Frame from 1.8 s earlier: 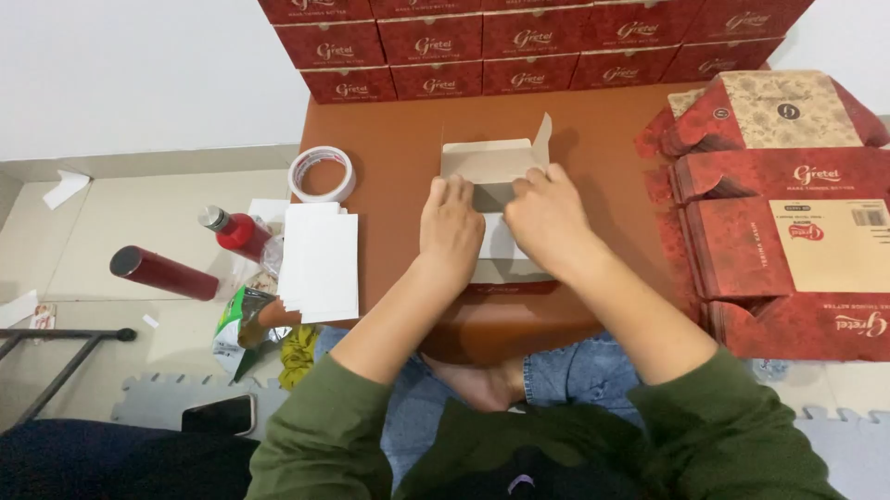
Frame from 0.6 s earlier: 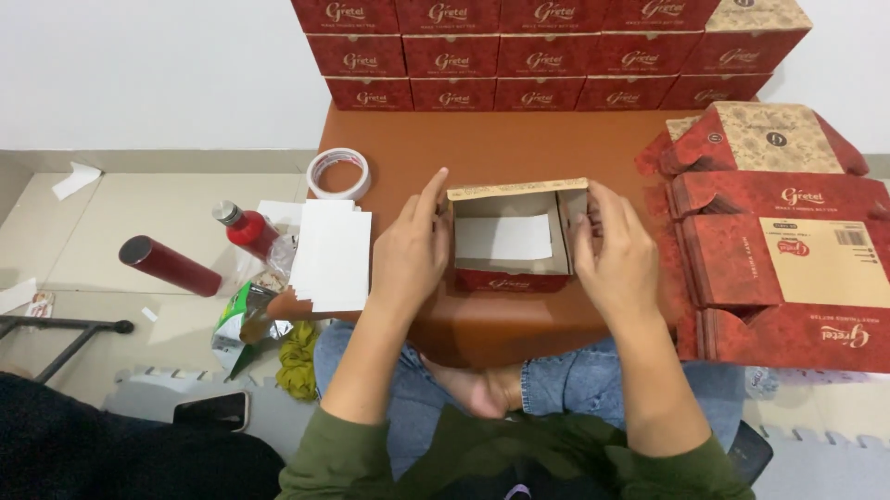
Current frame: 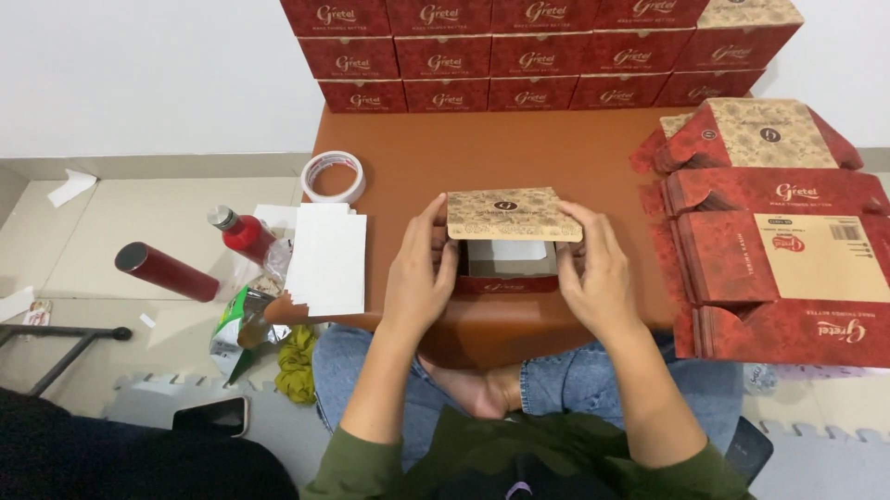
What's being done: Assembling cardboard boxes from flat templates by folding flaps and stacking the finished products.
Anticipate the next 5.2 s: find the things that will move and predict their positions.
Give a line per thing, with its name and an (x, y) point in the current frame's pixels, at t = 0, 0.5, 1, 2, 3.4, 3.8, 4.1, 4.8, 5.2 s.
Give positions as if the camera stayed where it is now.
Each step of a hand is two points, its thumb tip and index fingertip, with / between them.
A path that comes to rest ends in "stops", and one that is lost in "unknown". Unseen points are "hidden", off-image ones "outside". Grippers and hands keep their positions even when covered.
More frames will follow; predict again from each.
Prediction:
red and tan assembled cardboard box: (510, 239) (508, 238) (509, 234) (497, 233) (512, 236) (506, 236) (504, 236) (501, 228) (499, 224)
left hand: (451, 247)/(444, 194) (448, 249)/(444, 209) (451, 238)/(438, 184) (449, 244)/(435, 210) (460, 250)/(437, 206) (464, 269)/(435, 228) (464, 273)/(430, 211) (438, 268)/(450, 237) (456, 266)/(453, 246)
right hand: (562, 249)/(559, 204) (561, 259)/(557, 215) (568, 252)/(561, 220) (560, 260)/(547, 221) (578, 226)/(561, 195) (567, 241)/(547, 204) (575, 253)/(553, 214) (580, 247)/(556, 220) (550, 263)/(549, 248)

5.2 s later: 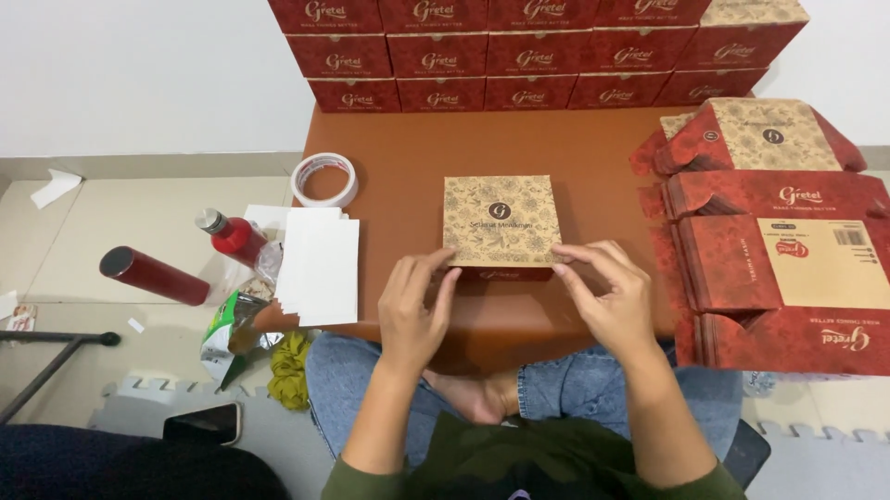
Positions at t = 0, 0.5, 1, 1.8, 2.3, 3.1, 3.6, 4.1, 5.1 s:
red and tan assembled cardboard box: (501, 226) (500, 217) (501, 215) (503, 216) (577, 200) (790, 33) (753, 6) (753, 5) hidden
left hand: (457, 270)/(454, 249) (451, 243)/(452, 227) (448, 245)/(451, 240) (451, 256)/(449, 251) (521, 241)/(523, 239) (732, 47)/(744, 31) (676, 97)/(702, 47) (659, 112)/(684, 54) (543, 305)/(544, 260)
right hand: (553, 266)/(551, 251) (550, 252)/(548, 240) (558, 254)/(552, 251) (553, 263)/(554, 258) (631, 257)/(630, 253) (849, 66)/(860, 55) (789, 61)/(801, 42) (784, 92)/(790, 56) (555, 305)/(558, 271)

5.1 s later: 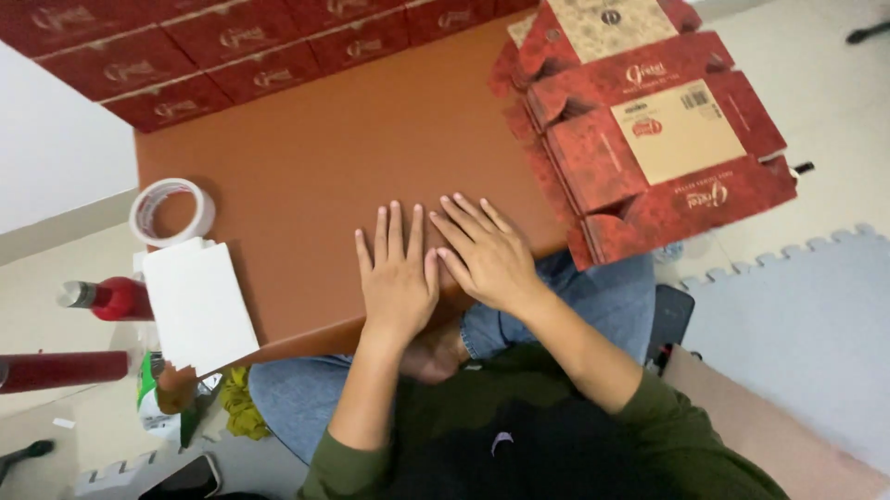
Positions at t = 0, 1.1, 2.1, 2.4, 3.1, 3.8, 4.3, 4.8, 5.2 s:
flat red and tan box template: (654, 104) (658, 110) (723, 65) (537, 132) (342, 206) (335, 201) (330, 202) (337, 201) (338, 204)
left hand: (434, 254)/(420, 210) (600, 221)/(573, 153) (608, 234)/(536, 149) (497, 261)/(489, 227) (319, 321)/(326, 309) (323, 296)/(259, 245) (302, 280)/(305, 257) (289, 293)/(312, 278) (289, 294)/(308, 275)
right hand: (441, 252)/(433, 217) (588, 243)/(609, 215) (852, 94)/(865, 54) (680, 176)/(682, 160) (462, 287)/(470, 229) (447, 237)/(440, 218) (324, 334)/(312, 276) (409, 312)/(413, 249) (323, 335)/(311, 277)

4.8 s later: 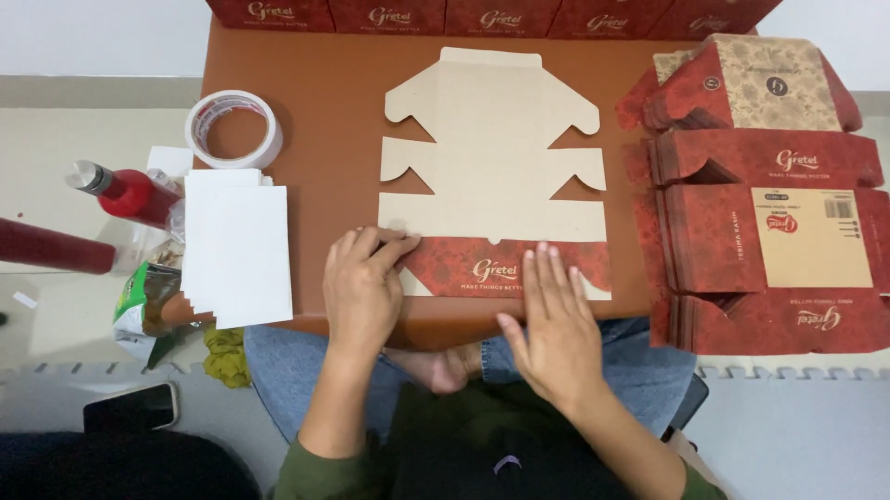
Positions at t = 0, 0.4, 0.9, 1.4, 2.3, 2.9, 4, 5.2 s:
flat red and tan box template: (492, 182) (495, 186) (492, 185) (489, 186) (495, 182) (495, 215) (492, 216) (477, 216)
left hand: (388, 255)/(417, 248) (386, 255)/(413, 243) (394, 256)/(414, 248) (403, 254)/(415, 236) (461, 326)/(428, 221) (409, 316)/(434, 277) (401, 245)/(377, 258) (387, 241)/(367, 256)
right hand: (500, 314)/(528, 254) (404, 309)/(416, 245) (515, 313)/(549, 258) (413, 317)/(423, 253) (532, 329)/(549, 240) (590, 317)/(557, 275) (585, 242)/(613, 218) (553, 235)/(567, 186)

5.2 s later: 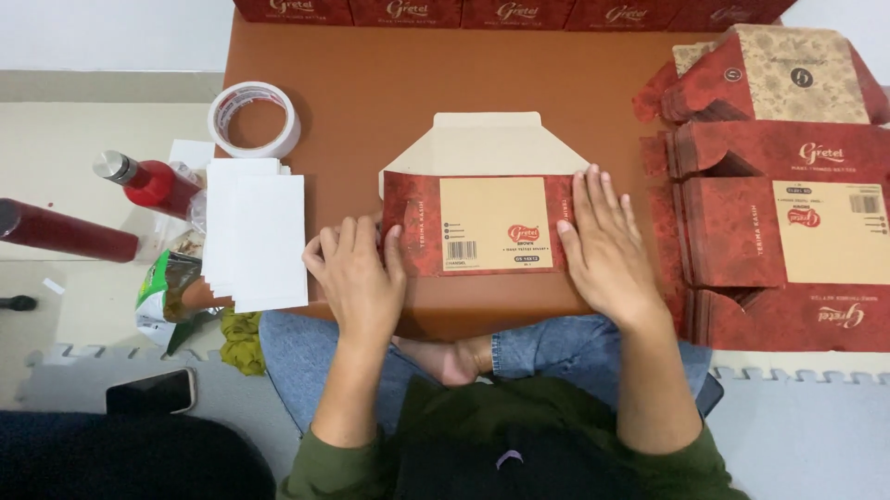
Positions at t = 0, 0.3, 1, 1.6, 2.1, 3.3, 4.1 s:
flat red and tan box template: (489, 206) (495, 208) (494, 208) (497, 213) (497, 212) (481, 238) (479, 219)
left hand: (399, 228)/(380, 243) (398, 230)/(385, 227) (417, 256)/(426, 242) (446, 254)/(444, 211) (437, 239)/(461, 194) (399, 249)/(418, 204) (506, 275)/(519, 247)
right hand: (565, 226)/(581, 178) (550, 293)/(569, 238) (489, 331)/(483, 274) (558, 254)/(541, 223) (523, 223)/(503, 187) (560, 311)/(574, 295) (540, 286)/(556, 233)

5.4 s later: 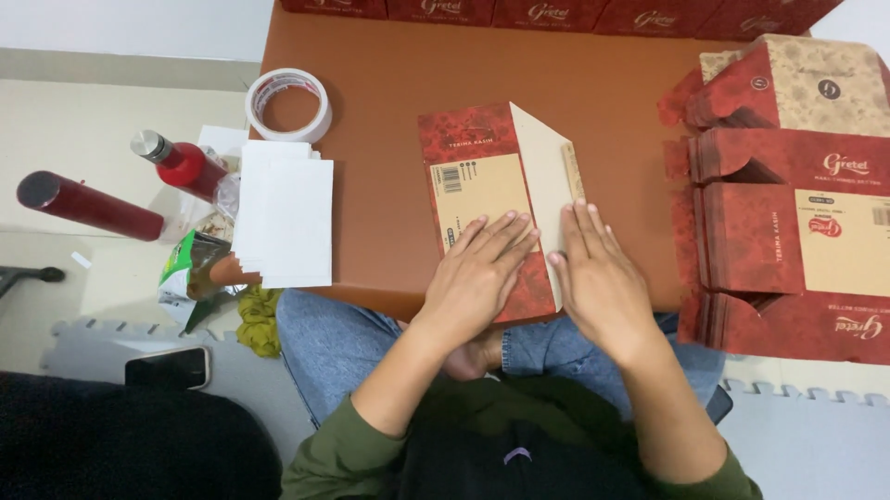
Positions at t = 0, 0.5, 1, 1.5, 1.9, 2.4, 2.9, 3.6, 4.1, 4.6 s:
flat red and tan box template: (498, 208) (499, 205) (509, 201) (534, 212) (495, 213) (496, 220) (493, 218) stops
left hand: (522, 263)/(537, 236) (522, 259)/(538, 233) (550, 260)/(549, 234) (433, 265)/(449, 235) (453, 274)/(445, 227) (458, 277)/(432, 233) (455, 273)/(429, 233) (453, 270)/(431, 232) stops
right hand: (551, 258)/(567, 212) (543, 190)/(559, 150) (587, 226)/(593, 193) (672, 214)/(688, 193) (513, 272)/(537, 200) (492, 192)/(508, 141) (491, 183)/(510, 130) (515, 296)/(530, 243) (490, 152)/(520, 100) (478, 218)/(532, 149)

